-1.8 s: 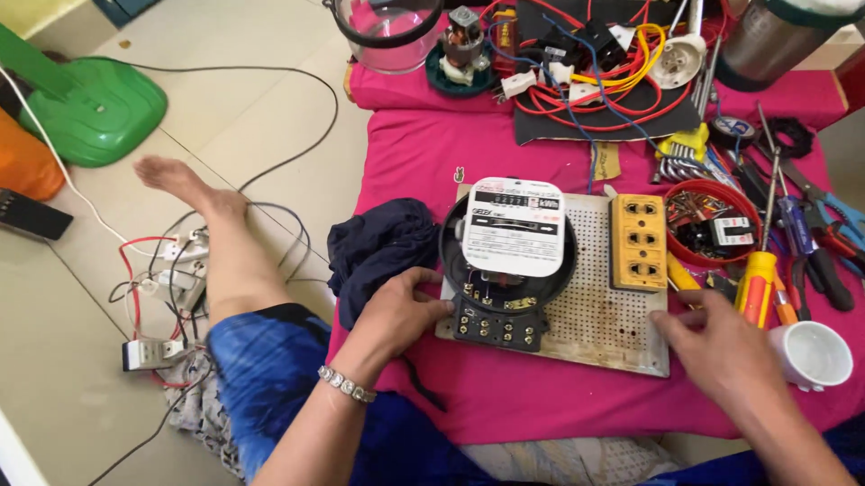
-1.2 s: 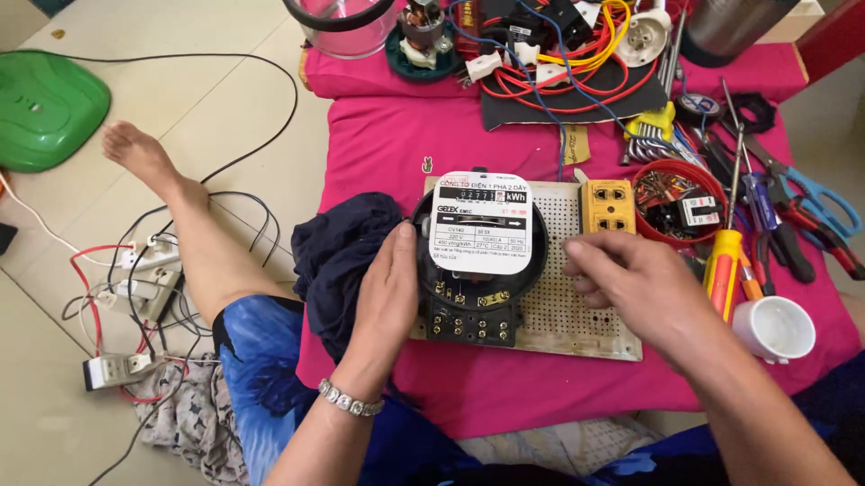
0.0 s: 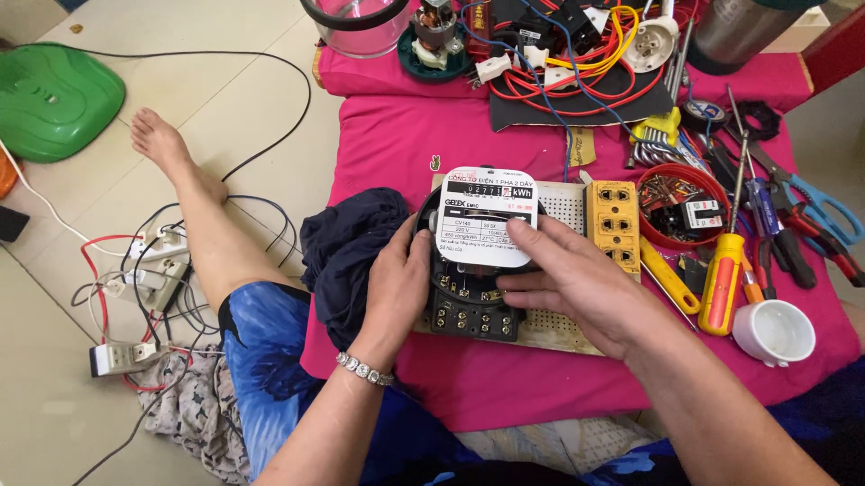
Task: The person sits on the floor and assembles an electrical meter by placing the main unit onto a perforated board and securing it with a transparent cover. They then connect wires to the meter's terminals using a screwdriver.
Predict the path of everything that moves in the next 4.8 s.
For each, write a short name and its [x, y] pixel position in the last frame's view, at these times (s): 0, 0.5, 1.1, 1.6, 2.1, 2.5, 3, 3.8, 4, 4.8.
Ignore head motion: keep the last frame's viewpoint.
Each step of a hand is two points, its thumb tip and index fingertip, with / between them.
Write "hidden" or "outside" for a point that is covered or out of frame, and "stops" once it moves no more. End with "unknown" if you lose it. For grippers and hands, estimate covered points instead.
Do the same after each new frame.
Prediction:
transparent meter cover with black rim: [357, 16] [357, 16] [357, 16] [357, 16] [357, 16] [357, 16] outside outside outside [610, 136]
left hand: [428, 228]/[423, 213] [417, 222]/[416, 210] [425, 231]/[420, 211] [425, 216]/[421, 206] [406, 190]/[409, 196] [403, 121]/[379, 75] [389, 56]/[371, 16] [341, 34]/[322, 20] [331, 23]/[313, 7] [505, 166]/[510, 178]
right hand: [495, 213]/[506, 225] [539, 208]/[524, 222] [522, 237]/[517, 226] [567, 281]/[559, 289] [549, 284]/[550, 282] [573, 212]/[574, 193] [549, 175]/[545, 166] [546, 172]/[539, 161] [569, 157]/[565, 144] [777, 124]/[610, 128]

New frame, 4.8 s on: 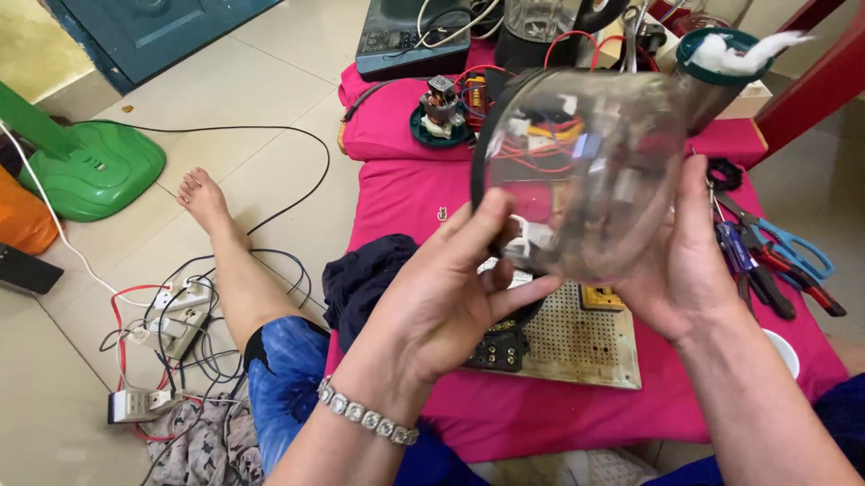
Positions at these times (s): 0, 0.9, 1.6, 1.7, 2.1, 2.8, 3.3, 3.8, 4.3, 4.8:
black electric meter with white faceplate: [503, 321] [503, 321] [503, 321] [503, 321] [503, 321] [503, 321] [503, 321] [503, 321] [503, 321] [494, 270]
transparent meter cover with black rim: [581, 175] [511, 239] [499, 252] stops
left hand: [502, 197]/[507, 207] [423, 242]/[456, 255] [418, 210]/[444, 247] [423, 215]/[426, 244] [427, 223]/[435, 243] [436, 210]/[468, 209] [416, 247]/[428, 227] [415, 252]/[434, 234] [414, 251]/[436, 237] [444, 224]/[453, 233]
right hand: [697, 164]/[583, 172] [591, 206]/[554, 222] [553, 249]/[528, 268] [551, 246]/[533, 266] [546, 249]/[539, 285] [541, 249]/[567, 256] [536, 235]/[558, 255] [554, 279]/[546, 272] [552, 278]/[540, 266] [549, 253]/[549, 240]

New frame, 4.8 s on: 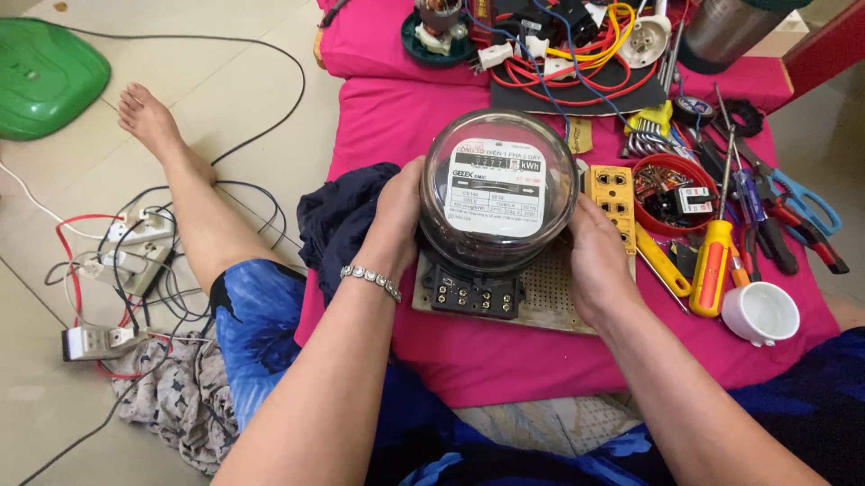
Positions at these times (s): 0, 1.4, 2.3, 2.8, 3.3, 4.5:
black electric meter with white faceplate: [489, 213] [488, 216] [485, 216] [486, 217] [489, 221] [551, 276]
transparent meter cover with black rim: [499, 189] [495, 193] [489, 196] [490, 196] [496, 198] [558, 253]
left hand: [435, 158]/[444, 170] [429, 164]/[440, 153] [425, 169]/[434, 171] [428, 165]/[439, 175] [410, 220]/[434, 230] [472, 218]/[484, 224]
right hand: [555, 194]/[554, 181] [570, 214]/[562, 195] [573, 208]/[559, 185] [569, 209]/[560, 186] [590, 183]/[581, 176] [626, 209]/[568, 211]

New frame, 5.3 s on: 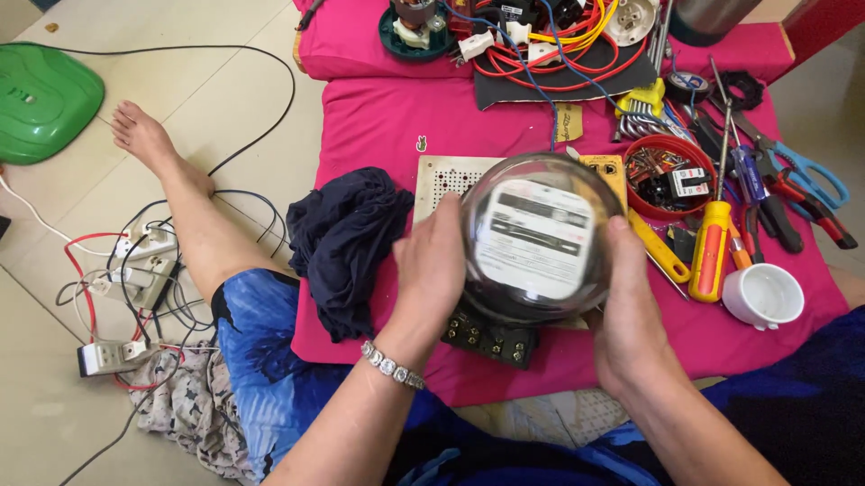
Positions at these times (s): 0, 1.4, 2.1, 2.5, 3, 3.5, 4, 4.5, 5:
black electric meter with white faceplate: [524, 261] [513, 263] [513, 263] [513, 263] [513, 263] [513, 263] [513, 263] [513, 273] [468, 240]
transparent meter cover with black rim: [539, 238] [529, 245] [529, 245] [529, 245] [529, 245] [529, 245] [529, 245] [527, 258] [480, 226]
perforated board with yellow socket strip: [518, 238] [525, 244] [524, 260] [520, 258] [520, 256] [514, 254] [524, 258] [527, 268] [512, 269]
dark navy cloth: [346, 240] [346, 240] [346, 240] [346, 240] [415, 78] [475, 81] stops
left hand: [453, 187]/[470, 213] [415, 238]/[415, 235] [406, 234]/[428, 262] [385, 254]/[322, 183] [395, 101]/[384, 45] [415, 207]/[394, 250] [406, 283]/[410, 356] [417, 295]/[435, 316] [379, 225]/[388, 259]
right hand: [606, 208]/[576, 207] [652, 209]/[616, 237] [628, 243]/[613, 248] [627, 246]/[616, 249] [628, 243]/[616, 246] [622, 236]/[611, 251] [629, 239]/[619, 253] [639, 247]/[613, 263] [585, 287]/[572, 310]

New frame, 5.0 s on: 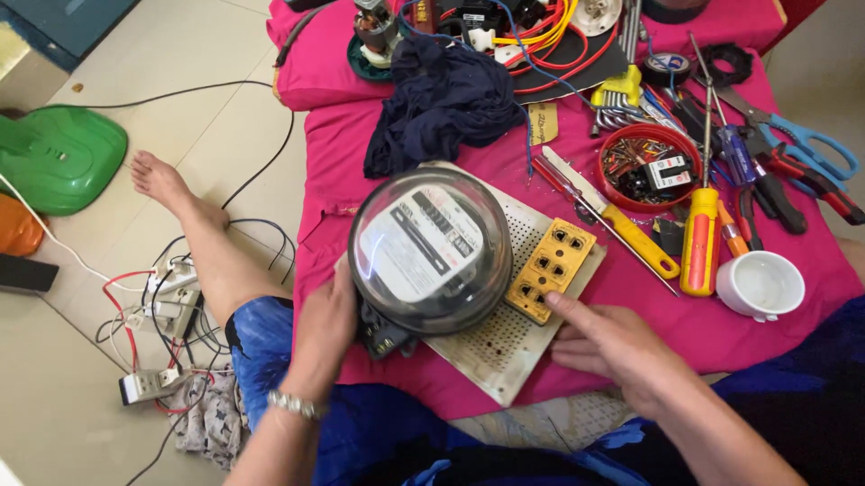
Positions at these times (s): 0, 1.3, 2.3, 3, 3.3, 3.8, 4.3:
black electric meter with white faceplate: [422, 263] [391, 262] [421, 195] [430, 198] [437, 194] [446, 186] [445, 189]
transparent meter cover with black rim: [430, 250] [404, 257] [431, 191] [442, 194] [451, 188] [461, 179] [459, 180]
perforated board with yellow socket strip: [484, 282] [462, 284] [464, 265] [459, 253] stops
left hand: [347, 253]/[367, 281] [324, 276]/[336, 282] [355, 207]/[369, 219] [340, 196]/[347, 202] [333, 200]/[365, 203] [331, 202]/[364, 216] [372, 248]/[363, 219]
right hand: [550, 297]/[548, 318] [479, 212]/[522, 219] [532, 252]/[535, 231] [508, 194]/[500, 191] [520, 179]/[511, 185] [536, 166]/[529, 166] [533, 195]/[534, 171]

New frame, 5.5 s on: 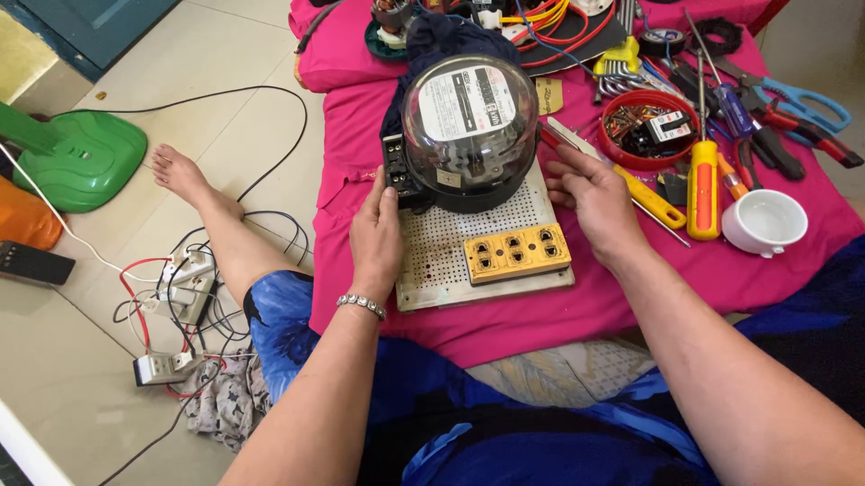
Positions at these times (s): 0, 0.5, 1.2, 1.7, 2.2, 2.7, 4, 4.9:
left hand: [389, 190]/[382, 162] [387, 186]/[382, 160] [386, 175]/[387, 153] [387, 181]/[382, 152] [390, 175]/[392, 156] [396, 176]/[394, 157] [402, 179]/[397, 159] [391, 162]/[392, 140]
right hand: [565, 178]/[560, 145] [562, 178]/[556, 149] [481, 133]/[527, 66] [466, 174]/[510, 71] [467, 174]/[512, 73] [474, 170]/[510, 67] [523, 131]/[559, 86] [541, 140]/[547, 107]

